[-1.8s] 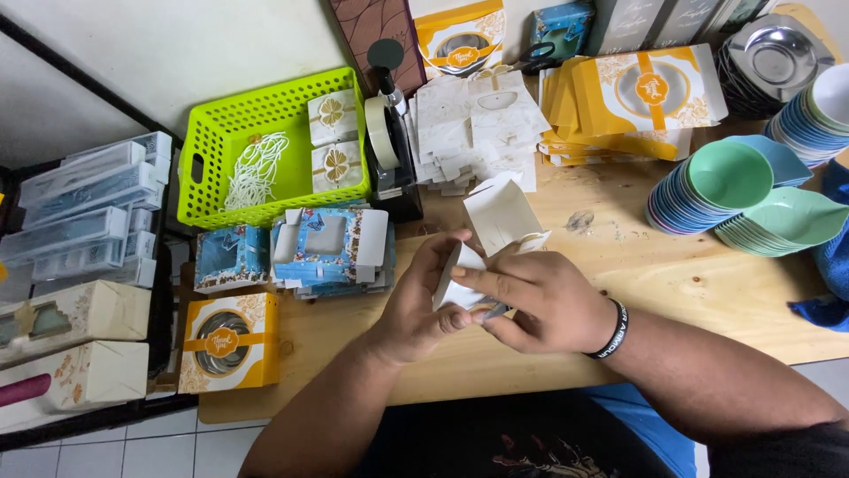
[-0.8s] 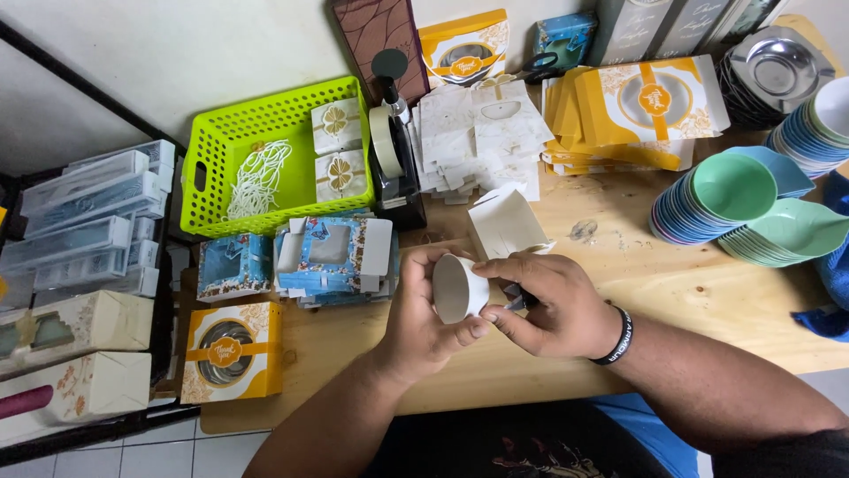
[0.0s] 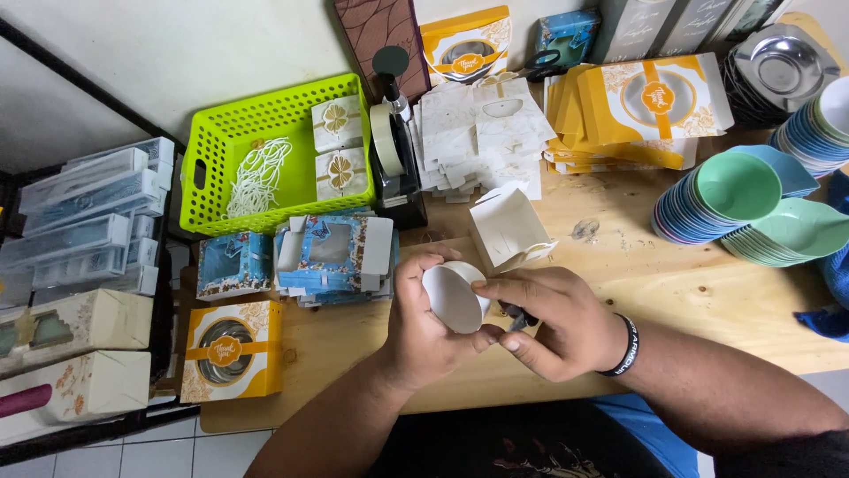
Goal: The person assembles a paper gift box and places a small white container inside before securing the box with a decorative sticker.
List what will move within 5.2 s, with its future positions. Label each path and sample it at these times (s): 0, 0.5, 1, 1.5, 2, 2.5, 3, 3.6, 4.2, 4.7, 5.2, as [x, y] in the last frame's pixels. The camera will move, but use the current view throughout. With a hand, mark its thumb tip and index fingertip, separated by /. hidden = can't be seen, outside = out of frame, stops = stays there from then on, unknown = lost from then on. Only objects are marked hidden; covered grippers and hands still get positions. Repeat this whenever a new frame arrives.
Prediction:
small white bowl: [455, 296] [464, 299] [470, 310] [468, 315] [469, 315] [468, 315] [468, 314] [468, 313] [466, 308] [472, 312] [469, 315]
black-handled metal snips: [517, 315] [517, 302] [507, 312] [509, 313] [505, 311] [508, 309] [507, 313] [500, 311] [497, 301] [513, 294] [516, 308]
left hand: [502, 335]/[437, 259] [505, 339]/[456, 257] [515, 365]/[473, 261] [502, 360]/[465, 270] [502, 353]/[466, 270] [503, 348]/[464, 269] [503, 351]/[471, 268] [501, 353]/[470, 271] [509, 343]/[474, 265] [502, 360]/[477, 272] [500, 364]/[475, 270]
right hand: [503, 335]/[470, 284] [520, 310]/[474, 265] [506, 311]/[462, 272] [502, 317]/[458, 287] [500, 316]/[466, 293] [500, 312]/[467, 292] [500, 311]/[462, 291] [496, 309]/[459, 298] [496, 298]/[461, 290] [509, 303]/[470, 276] [501, 316]/[465, 281]

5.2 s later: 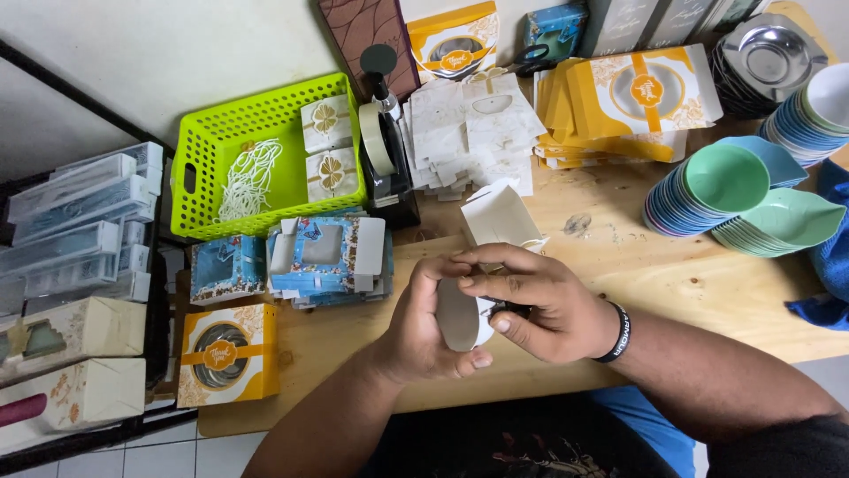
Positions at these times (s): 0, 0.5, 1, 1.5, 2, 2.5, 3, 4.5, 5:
small white bowl: [463, 315] [460, 316] [458, 314] [461, 312] [475, 316] [497, 282] [499, 291] [487, 275] [491, 277]
black-handled metal snips: [508, 308] [497, 312] [488, 309] [491, 305] [504, 311] [525, 287] hidden [516, 286] [511, 284]
left hand: [494, 363]/[468, 269] [499, 363]/[471, 271] [491, 350]/[460, 271] [485, 347]/[458, 272] [488, 371]/[449, 232] [461, 472]/[467, 437] [496, 409]/[501, 396] [418, 337]/[421, 307] [463, 298]/[463, 290]
right hand: [493, 316]/[456, 281] [489, 313]/[454, 285] [488, 313]/[457, 283] [488, 308]/[454, 277] [468, 367]/[456, 272] [470, 308]/[493, 241] [472, 311]/[487, 251] [472, 303]/[475, 243] [474, 306]/[475, 237]

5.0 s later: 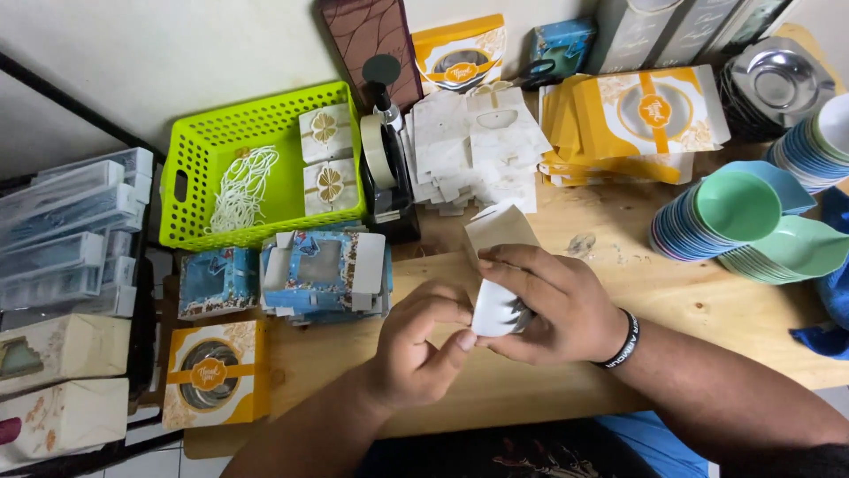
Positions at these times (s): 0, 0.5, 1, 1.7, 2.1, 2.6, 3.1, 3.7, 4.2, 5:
small white bowl: [499, 307] [478, 309] [477, 312] [471, 312] [470, 306] [472, 306] stops
black-handled metal snips: [522, 316] [518, 315] [511, 321] [499, 322] [498, 313] [499, 309] [499, 314] [498, 309] [500, 312] [518, 332]
left hand: [470, 330]/[470, 320] [486, 356]/[457, 263] [493, 349]/[472, 261] [494, 350]/[470, 267] [495, 345]/[465, 263] [495, 344]/[472, 265] [493, 343]/[470, 265] [496, 341]/[473, 265] [496, 344]/[472, 264] [482, 354]/[465, 259]
right hand: [481, 336]/[483, 264] [510, 354]/[480, 266] [505, 334]/[476, 286] [502, 330]/[474, 301] [506, 322]/[475, 294] [501, 308]/[469, 289] [501, 313]/[467, 291] [504, 308]/[468, 290] [504, 309]/[466, 287] [496, 343]/[484, 279]

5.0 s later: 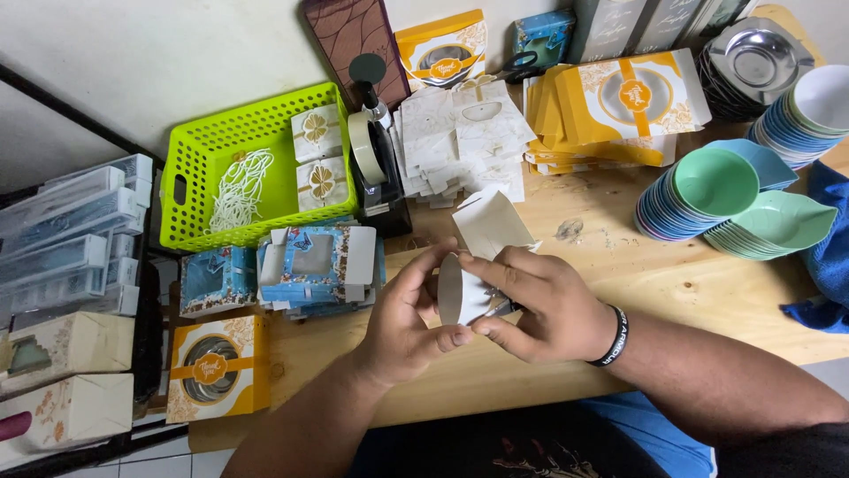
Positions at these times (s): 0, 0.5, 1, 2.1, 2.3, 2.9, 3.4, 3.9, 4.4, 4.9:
small white bowl: [464, 289] [459, 295] [452, 301] [452, 304] [453, 306] [452, 303] [453, 304] [454, 304] [430, 294] [436, 294]
black-handled metal snips: [500, 309] [526, 352] [489, 311] [487, 303] [488, 302] [486, 297] [486, 301] [541, 258] [575, 213] [545, 210]
left hand: [469, 334]/[452, 244] [465, 342]/[452, 248] [477, 346]/[455, 246] [476, 341]/[450, 247] [478, 344]/[454, 249] [480, 344]/[458, 252] [481, 346]/[457, 250] [480, 347]/[441, 254] [440, 342]/[424, 248] [404, 325]/[445, 253]
right hand: [479, 321]/[465, 260] [500, 358]/[467, 313] [496, 321]/[460, 272] [493, 302]/[451, 280] [494, 304]/[452, 276] [494, 296]/[454, 275] [493, 303]/[453, 278] [524, 270]/[506, 218] [564, 223]/[553, 178] [540, 209]/[530, 223]

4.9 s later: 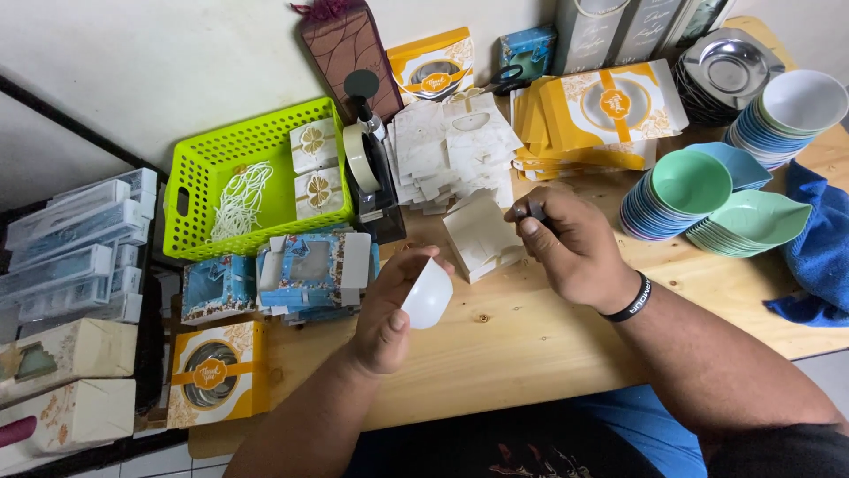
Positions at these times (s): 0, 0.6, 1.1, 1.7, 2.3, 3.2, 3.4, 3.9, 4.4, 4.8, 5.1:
small white bowl: [427, 293] [427, 281] [425, 271] [432, 278] [443, 295] [431, 288] [424, 284] [420, 280] [423, 278] stops
black-handled metal snips: [529, 211] [540, 208] [535, 222] [543, 227] [552, 232] [552, 232] [552, 232] [542, 230] [539, 234] [549, 200] [542, 206]
left hand: [396, 322]/[436, 254] [457, 314]/[408, 235] [457, 295]/[406, 233] [463, 308]/[423, 240] [469, 319]/[443, 252] [469, 310]/[423, 247] [463, 309]/[416, 246] [457, 305]/[411, 240] [460, 307]/[415, 241] [459, 306]/[414, 243] [462, 311]/[419, 247]
right hand: [524, 209]/[515, 224] [544, 214]/[538, 205] [535, 218]/[534, 222] [519, 230]/[505, 223] [459, 329]/[475, 324] [557, 236]/[554, 209] [564, 248]/[554, 218] [551, 231]/[545, 221] [535, 245]/[541, 222] [547, 210]/[551, 201] [529, 217]/[538, 208]

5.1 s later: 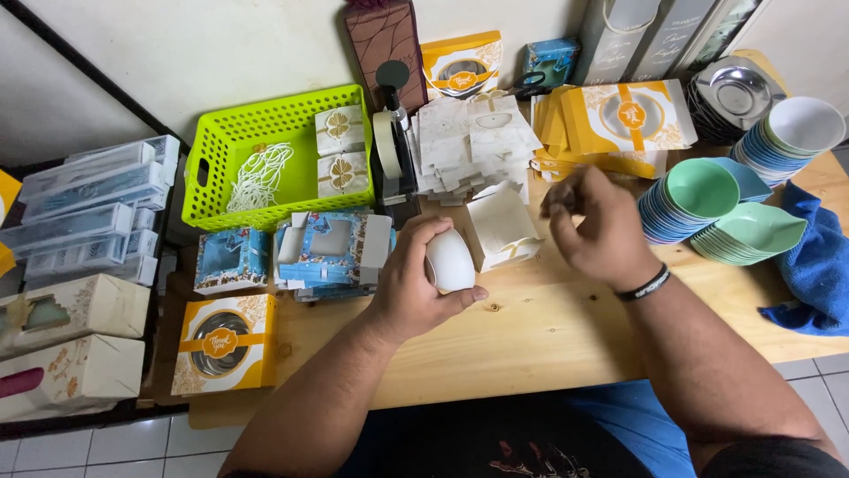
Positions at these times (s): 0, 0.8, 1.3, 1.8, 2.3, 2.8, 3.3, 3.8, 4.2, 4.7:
small white bowl: [450, 262] [463, 272] [467, 276] [470, 279] [473, 286] stops
black-handled metal snips: [562, 199] [505, 271] [505, 276] [510, 279] [512, 283] [511, 282] [514, 279] [511, 284] [513, 287] [516, 278]
open white paper gift box: [503, 226] [517, 220] stops
left hand: [481, 292]/[446, 227] [494, 307]/[463, 233] [497, 313]/[467, 237] [500, 318]/[471, 240] [503, 325]/[473, 245] [501, 317]/[472, 241] [501, 316]/[472, 245] [501, 313]/[478, 245] [503, 321]/[480, 247] [507, 324]/[482, 245]
right hand: [548, 209]/[558, 201] [504, 283]/[487, 248] [505, 284]/[492, 264] [509, 287]/[494, 263] [510, 286]/[504, 279] [508, 291]/[501, 274] [508, 290]/[500, 265] [504, 292]/[502, 283] [505, 299]/[501, 280] [508, 288]/[501, 268]

